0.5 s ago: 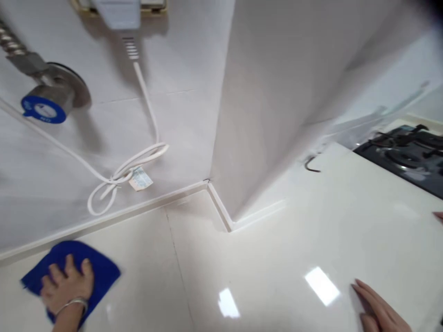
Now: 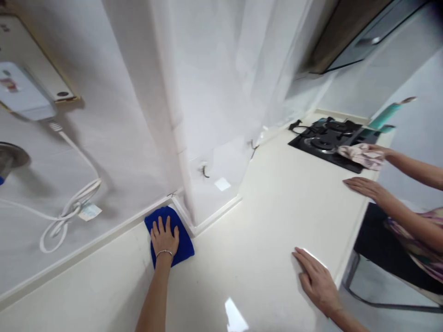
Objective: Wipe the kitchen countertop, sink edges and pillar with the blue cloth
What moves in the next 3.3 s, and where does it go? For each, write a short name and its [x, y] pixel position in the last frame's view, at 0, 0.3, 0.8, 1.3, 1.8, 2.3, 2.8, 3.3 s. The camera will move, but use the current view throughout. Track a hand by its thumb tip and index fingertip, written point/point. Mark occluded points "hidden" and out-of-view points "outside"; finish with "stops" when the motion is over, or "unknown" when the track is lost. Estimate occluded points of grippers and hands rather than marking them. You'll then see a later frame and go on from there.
blue cloth: [170, 236] [190, 263] [247, 244] [248, 289] [198, 313] outside [288, 296] [283, 296]
left hand: [174, 228]/[166, 218] [194, 253]/[186, 240] [254, 242]/[250, 224] [254, 286]/[251, 263] [200, 301]/[181, 289] outside/[196, 322] outside/[283, 330] [214, 292]/[203, 274]
right hand: [301, 272]/[293, 253] [303, 270]/[293, 251] [305, 271]/[295, 250] [305, 270]/[294, 252] [292, 285]/[284, 266] outside [313, 278]/[299, 277] [289, 303]/[275, 280]

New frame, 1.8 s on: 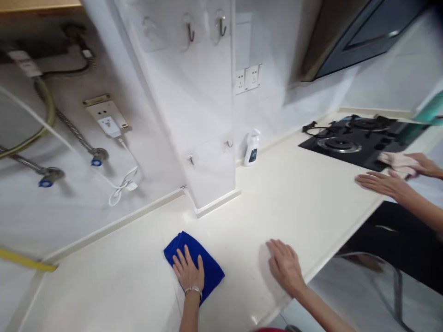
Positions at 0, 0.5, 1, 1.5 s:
blue cloth: [194, 265] [193, 275] [265, 264] [260, 262]
left hand: [196, 257]/[184, 248] [196, 284]/[191, 269] [254, 301]/[256, 286] [206, 252]/[200, 242]
right hand: [273, 259]/[265, 242] [224, 291]/[209, 281] [289, 253]/[278, 252] [266, 270]/[254, 249]

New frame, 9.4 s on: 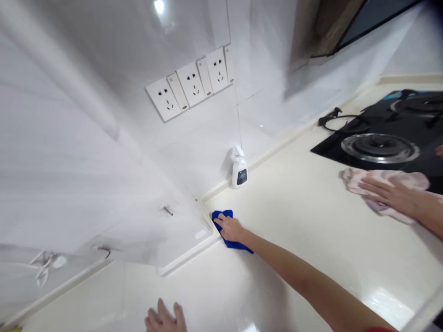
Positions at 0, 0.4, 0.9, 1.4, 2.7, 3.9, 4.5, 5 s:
blue cloth: [229, 231] [234, 294] [231, 298] outside [206, 275] outside [152, 279] [150, 256]
left hand: [174, 305]/[160, 302] [173, 311]/[162, 304] [218, 315]/[219, 294] outside/[190, 321] [206, 286]/[202, 269] [145, 316]/[131, 318] [158, 272]/[161, 258] [155, 250]/[157, 238]
right hand: [223, 231]/[215, 221] [240, 314]/[217, 295] [261, 319]/[242, 303] [232, 315]/[230, 321] [221, 278]/[210, 259] outside unknown

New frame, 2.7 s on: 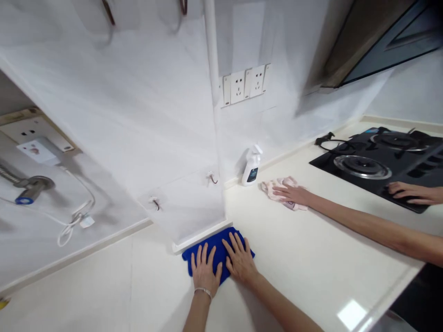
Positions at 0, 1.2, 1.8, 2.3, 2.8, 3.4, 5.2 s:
blue cloth: [217, 254] [145, 310] [161, 256] [159, 236] [171, 301] [252, 320] [235, 206]
left hand: [217, 264]/[215, 247] [154, 289]/[138, 291] [168, 250]/[171, 238] [165, 230]/[166, 220] [180, 285]/[178, 267] [263, 319]/[262, 289] [182, 291]/[173, 276]
right hand: [231, 258]/[223, 239] [271, 321]/[257, 305] unknown

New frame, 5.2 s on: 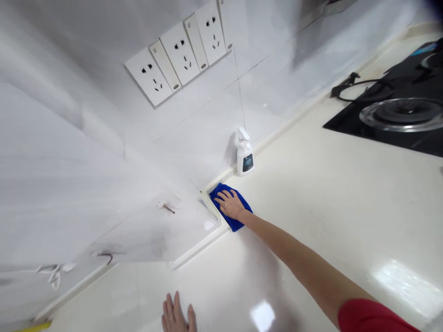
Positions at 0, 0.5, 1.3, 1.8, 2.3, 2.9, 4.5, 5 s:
blue cloth: [230, 206] [249, 288] [231, 323] outside outside outside [272, 314] outside
left hand: [185, 310]/[175, 294] [187, 310]/[176, 296] outside outside unknown
right hand: [220, 206]/[215, 200] [234, 287]/[223, 267] [219, 320]/[212, 294] outside [308, 327]/[291, 298] outside [258, 301]/[260, 277] outside/[155, 329]

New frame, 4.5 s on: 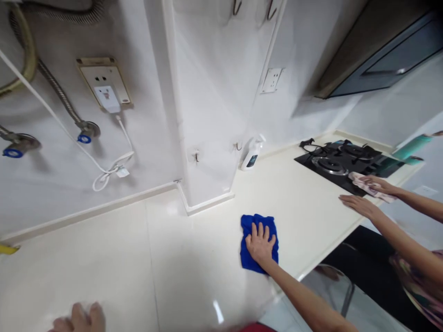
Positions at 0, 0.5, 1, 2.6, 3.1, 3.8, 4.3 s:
blue cloth: [259, 243] [183, 264] [172, 218] [121, 234] [37, 279] outside outside
right hand: [251, 236]/[254, 223] [173, 269]/[166, 249] [164, 222]/[165, 206] [105, 240]/[112, 224] [9, 297]/[16, 275] outside outside

